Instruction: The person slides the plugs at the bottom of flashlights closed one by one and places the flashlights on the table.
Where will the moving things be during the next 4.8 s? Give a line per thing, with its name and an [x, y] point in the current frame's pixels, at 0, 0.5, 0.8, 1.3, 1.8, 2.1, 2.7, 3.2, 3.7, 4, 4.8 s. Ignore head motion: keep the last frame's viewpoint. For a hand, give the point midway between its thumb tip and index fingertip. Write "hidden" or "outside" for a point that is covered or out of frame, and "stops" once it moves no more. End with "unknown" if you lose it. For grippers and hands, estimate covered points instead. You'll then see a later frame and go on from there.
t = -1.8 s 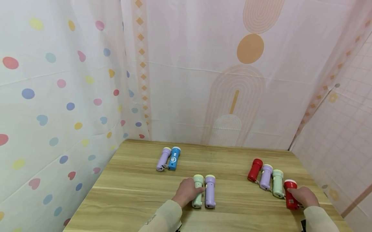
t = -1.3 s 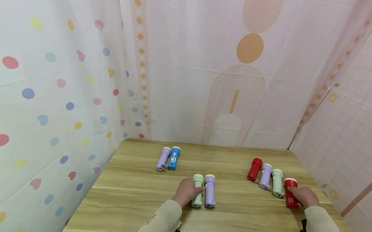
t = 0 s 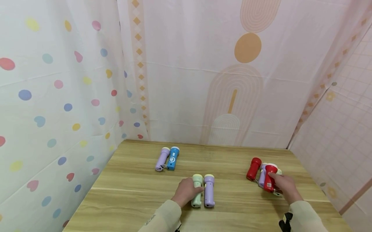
red flashlight with white rim: [270, 178] [258, 178] [251, 179] [243, 179] [234, 180] [229, 180] [220, 182] [216, 182] [212, 182] [209, 181] [206, 182]
left hand: [191, 187] [191, 187] [191, 187] [190, 187] [190, 187] [190, 187] [191, 187] [191, 187] [191, 187] [190, 187] [184, 178]
right hand: [263, 174] [250, 175] [243, 176] [235, 176] [226, 176] [221, 176] [212, 177] [209, 177] [205, 176] [201, 176] [198, 177]

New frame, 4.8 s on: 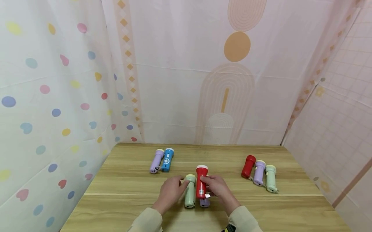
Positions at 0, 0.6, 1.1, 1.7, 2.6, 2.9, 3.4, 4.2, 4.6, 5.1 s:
left hand: [179, 179] [181, 177] [183, 180] [187, 187] stops
right hand: [192, 178] [190, 178] [188, 178] stops

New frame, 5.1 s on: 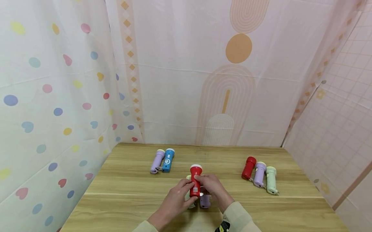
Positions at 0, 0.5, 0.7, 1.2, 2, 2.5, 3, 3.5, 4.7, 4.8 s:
red flashlight with white rim: [195, 180] [196, 181] [196, 181] [196, 181] [196, 182] [197, 182] [200, 181] [206, 180] [216, 187] [216, 187]
left hand: [188, 189] [188, 189] [187, 189] [187, 189] [187, 189] [188, 189] [185, 189] [182, 189] stops
right hand: [186, 178] [187, 178] [187, 178] [187, 178] [187, 178] [187, 179] [192, 177] [197, 177] [208, 183] [208, 184]

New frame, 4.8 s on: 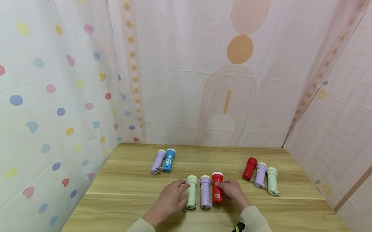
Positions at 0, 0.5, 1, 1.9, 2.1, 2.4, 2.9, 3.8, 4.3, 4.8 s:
left hand: [181, 189] [181, 189] [181, 189] [172, 183] [167, 179] [160, 174] [147, 169] [147, 162] [147, 158] [148, 157]

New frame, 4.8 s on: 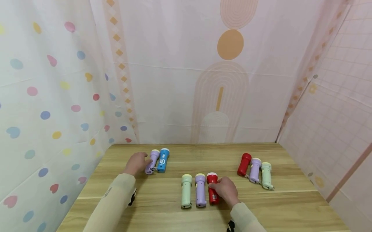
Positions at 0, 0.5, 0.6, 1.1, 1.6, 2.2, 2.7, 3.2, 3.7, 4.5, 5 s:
purple flashlight with yellow rim: [152, 162] [152, 162] [152, 162] [152, 162] [152, 161] [152, 162] [152, 162] [147, 161] [145, 160] [154, 163] [160, 163]
left hand: [141, 158] [142, 158] [142, 159] [144, 160] [145, 161] [146, 161] [145, 162] [140, 162] [139, 161] [147, 163] [153, 163]

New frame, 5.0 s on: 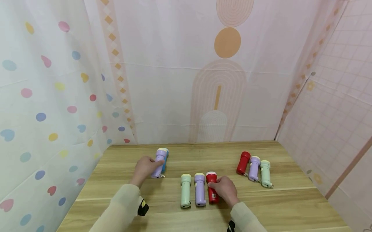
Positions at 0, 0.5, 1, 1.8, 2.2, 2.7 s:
purple flashlight with yellow rim: [159, 163] [162, 166] [167, 167] [169, 167] [170, 165] [173, 163]
left hand: [152, 164] [155, 166] [159, 167] [161, 166] [163, 166] [166, 164]
right hand: [204, 184] [204, 184] [205, 185] [204, 178] [193, 176] [171, 182]

